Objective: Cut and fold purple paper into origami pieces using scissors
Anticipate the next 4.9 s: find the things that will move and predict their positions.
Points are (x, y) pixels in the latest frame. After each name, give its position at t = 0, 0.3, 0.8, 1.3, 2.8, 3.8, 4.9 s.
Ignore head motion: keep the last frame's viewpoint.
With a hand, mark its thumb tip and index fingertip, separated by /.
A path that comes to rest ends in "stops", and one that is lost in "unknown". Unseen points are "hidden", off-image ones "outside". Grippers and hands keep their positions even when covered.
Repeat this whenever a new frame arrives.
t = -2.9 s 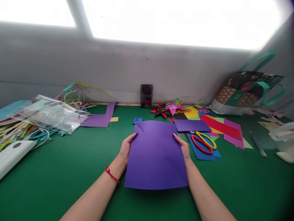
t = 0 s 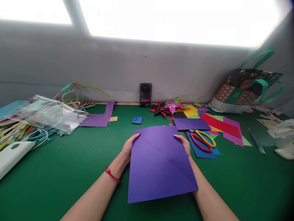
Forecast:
large creased purple paper square: (159, 161) (161, 143) (154, 132) (161, 136) (156, 157) (154, 164) (155, 169)
left hand: (141, 135)/(143, 138) (138, 133)/(142, 131) (130, 129)/(129, 122) (149, 141)/(148, 129) (149, 138)/(150, 134) (149, 140)/(149, 134) (151, 142)/(152, 138)

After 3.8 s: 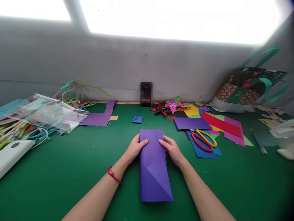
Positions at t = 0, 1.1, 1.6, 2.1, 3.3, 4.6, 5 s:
large creased purple paper square: (154, 164) (156, 169) (160, 171) (160, 172) (156, 177) (160, 174) (160, 174)
right hand: (160, 140)/(156, 138) (164, 135)/(161, 135) (164, 135)/(160, 135) (164, 135)/(160, 135) (169, 138)/(163, 136) (164, 136)/(159, 133) (162, 137)/(159, 133)

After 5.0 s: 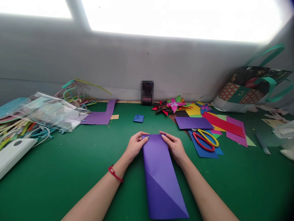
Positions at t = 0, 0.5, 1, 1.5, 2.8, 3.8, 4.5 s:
large creased purple paper square: (161, 173) (161, 173) (161, 173) (166, 176) (162, 180) (162, 180) (156, 180)
left hand: (149, 137)/(150, 136) (149, 137)/(150, 136) (150, 137)/(150, 136) (150, 140)/(152, 139) (153, 144)/(154, 144) stops
right hand: (163, 137)/(160, 133) (164, 136)/(158, 133) (164, 136)/(159, 134) (163, 137)/(158, 135) (161, 140)/(155, 138) stops

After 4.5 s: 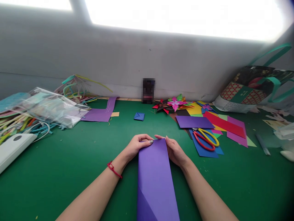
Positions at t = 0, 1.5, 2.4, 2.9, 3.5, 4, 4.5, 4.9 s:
large creased purple paper square: (156, 178) (168, 178) (167, 177) (166, 178) stops
left hand: (153, 142)/(153, 142) (152, 138)/(153, 145) (150, 135)/(151, 146) (154, 141)/(155, 144) stops

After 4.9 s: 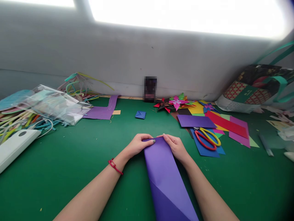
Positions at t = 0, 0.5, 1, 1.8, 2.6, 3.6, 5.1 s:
large creased purple paper square: (165, 176) (167, 176) (166, 173) (165, 172) (164, 170) (164, 172) (165, 175)
right hand: (164, 136)/(157, 136) (168, 135)/(160, 134) (169, 133)/(162, 133) (170, 133)/(162, 133) (171, 132)/(165, 131) (170, 132)/(163, 132) (168, 134)/(161, 136)

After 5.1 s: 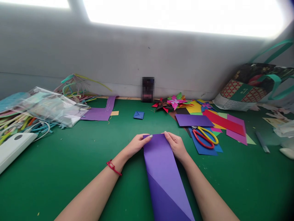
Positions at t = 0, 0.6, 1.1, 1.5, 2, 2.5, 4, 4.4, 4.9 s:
right hand: (166, 134)/(160, 136) (164, 135)/(160, 140) (164, 135)/(168, 144) (164, 135)/(166, 143) (164, 135)/(164, 143) (164, 135)/(166, 144) (165, 135)/(168, 143) stops

